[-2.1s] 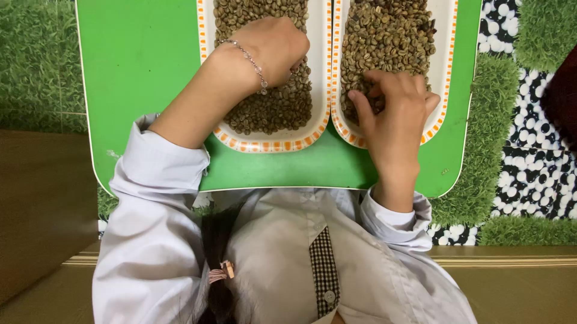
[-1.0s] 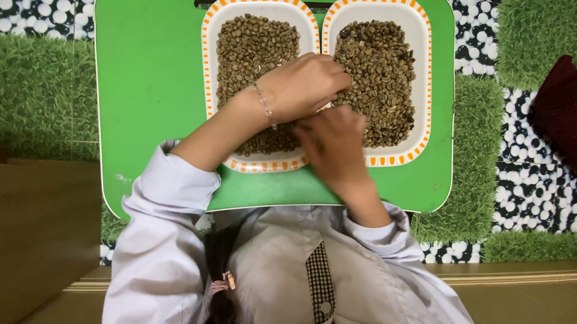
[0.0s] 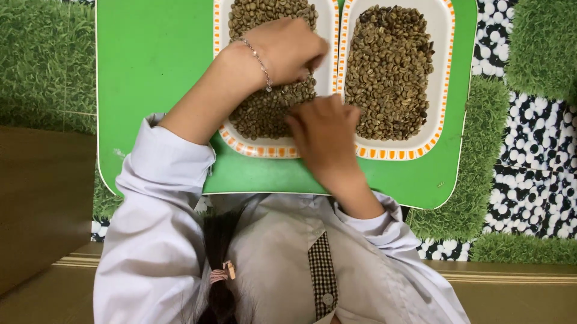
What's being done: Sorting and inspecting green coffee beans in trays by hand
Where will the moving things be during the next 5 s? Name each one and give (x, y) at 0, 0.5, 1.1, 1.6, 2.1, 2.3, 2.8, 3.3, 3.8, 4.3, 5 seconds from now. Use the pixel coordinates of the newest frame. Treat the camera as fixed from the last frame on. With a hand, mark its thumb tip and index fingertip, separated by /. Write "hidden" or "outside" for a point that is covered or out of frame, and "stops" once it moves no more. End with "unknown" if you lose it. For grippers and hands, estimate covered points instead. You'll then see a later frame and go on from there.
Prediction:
left hand: (300, 67)/(310, 66) (334, 65)/(358, 48) (284, 81)/(295, 73) (352, 93)/(371, 78) (297, 91)/(295, 87) (294, 89)/(299, 97) (359, 91)/(359, 86) (276, 89)/(276, 58) (285, 57)/(278, 56) (326, 66)/(325, 68) (300, 95)/(292, 70)
right hand: (288, 118)/(292, 116) (337, 119)/(344, 108) (287, 121)/(296, 123) (352, 106)/(358, 102) (300, 129)/(313, 126) (302, 123)/(309, 122) (377, 106)/(380, 100) (296, 128)/(307, 110) (291, 119)/(293, 120) (337, 108)/(338, 106) (284, 124)/(296, 118)

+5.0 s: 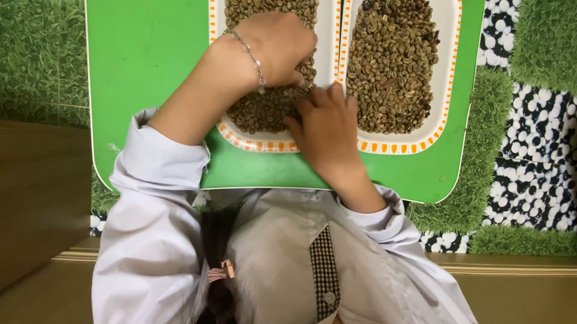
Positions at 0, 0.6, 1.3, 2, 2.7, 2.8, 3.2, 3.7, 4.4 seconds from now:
left hand: (300, 86)/(292, 60) (279, 65)/(279, 58) (340, 80)/(341, 83) (279, 82)/(284, 77) (348, 77)/(348, 83) (358, 84)/(362, 89) (299, 81)/(300, 75) (295, 72)/(290, 69) (371, 81)/(375, 67)
right hand: (284, 117)/(296, 110) (310, 104)/(319, 101) (334, 109)/(347, 94) (290, 122)/(295, 114) (374, 94)/(379, 88) (369, 97)/(376, 88) (285, 132)/(298, 102) (283, 112)/(290, 107) (357, 100)/(372, 95)

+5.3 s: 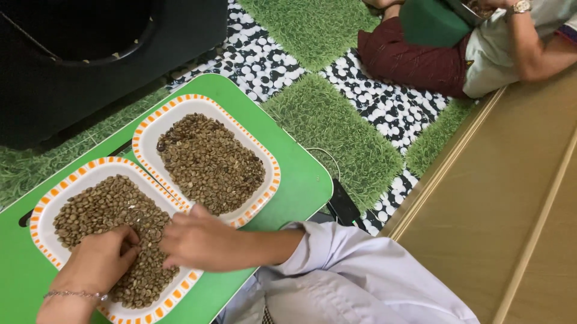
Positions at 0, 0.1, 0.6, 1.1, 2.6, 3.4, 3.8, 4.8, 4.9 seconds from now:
left hand: (135, 250)/(135, 247) (133, 250)/(134, 250) (135, 240)/(135, 245) (186, 181)/(191, 183) (178, 193)/(181, 186) (140, 245)/(143, 245) (161, 236)/(157, 232) (150, 241)/(146, 237) (154, 237)/(149, 238)
right hand: (164, 267)/(179, 250) (172, 246)/(180, 244) (174, 274)/(182, 253) (176, 260)/(175, 247) (193, 230)/(193, 219) (171, 258)/(182, 253) (201, 201)/(204, 193) (175, 262)/(178, 250) (175, 260)/(177, 250)

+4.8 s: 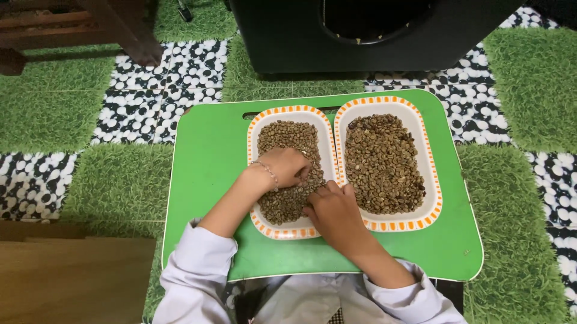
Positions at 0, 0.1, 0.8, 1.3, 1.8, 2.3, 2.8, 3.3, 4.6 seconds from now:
left hand: (300, 183)/(299, 179) (302, 183)/(299, 181) (305, 178)/(303, 179) (361, 162)/(369, 156) (302, 185)/(303, 176) (306, 186)/(304, 185) (358, 167)/(356, 160) (341, 157)/(336, 153) (303, 177)/(299, 156)
right hand: (305, 211)/(311, 205) (306, 209)/(311, 204) (369, 178)/(377, 174) (305, 212)/(321, 202) (313, 204)/(320, 200) (334, 194)/(337, 186) (303, 215)/(316, 204) (303, 210)/(310, 207) (393, 170)/(391, 170)

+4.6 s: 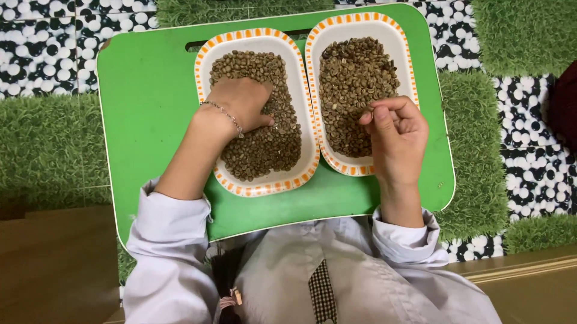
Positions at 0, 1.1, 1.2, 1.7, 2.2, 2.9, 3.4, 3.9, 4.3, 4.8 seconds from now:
left hand: (272, 121)/(264, 96) (258, 124)/(258, 113) (257, 121)/(257, 115) (262, 114)/(260, 119) (320, 114)/(334, 99) (259, 110)/(260, 110) (324, 120)/(347, 92) (286, 116)/(285, 108) (291, 122)/(285, 116) (288, 123)/(286, 121)
right hand: (378, 106)/(375, 106) (321, 112)/(320, 109) (286, 142)/(286, 137) (287, 141)/(292, 133) (348, 106)/(368, 108) (278, 139)/(288, 139) (337, 110)/(343, 90) (338, 130)/(333, 121) (332, 142)/(330, 126) (331, 136)/(328, 125)

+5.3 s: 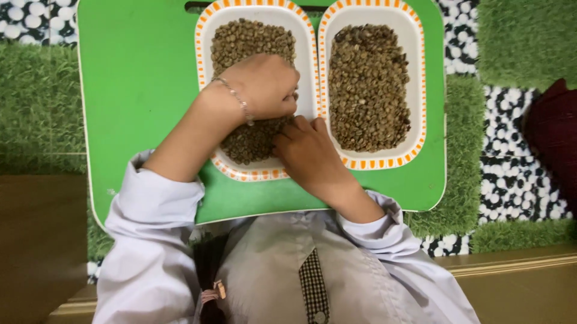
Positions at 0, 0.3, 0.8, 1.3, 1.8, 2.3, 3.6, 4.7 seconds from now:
left hand: (290, 99)/(281, 91) (306, 91)/(303, 88) (329, 88)/(320, 81) (269, 101)/(268, 85) (320, 93)/(317, 88) (270, 95)/(272, 85) (283, 92)/(287, 92) (300, 103)/(300, 86)
right hand: (275, 151)/(284, 152) (283, 149)/(283, 143) (322, 138)/(321, 122) (281, 136)/(286, 137) (335, 128)/(339, 125) (279, 157)/(285, 140) (325, 139)/(324, 133) (299, 146)/(306, 135)

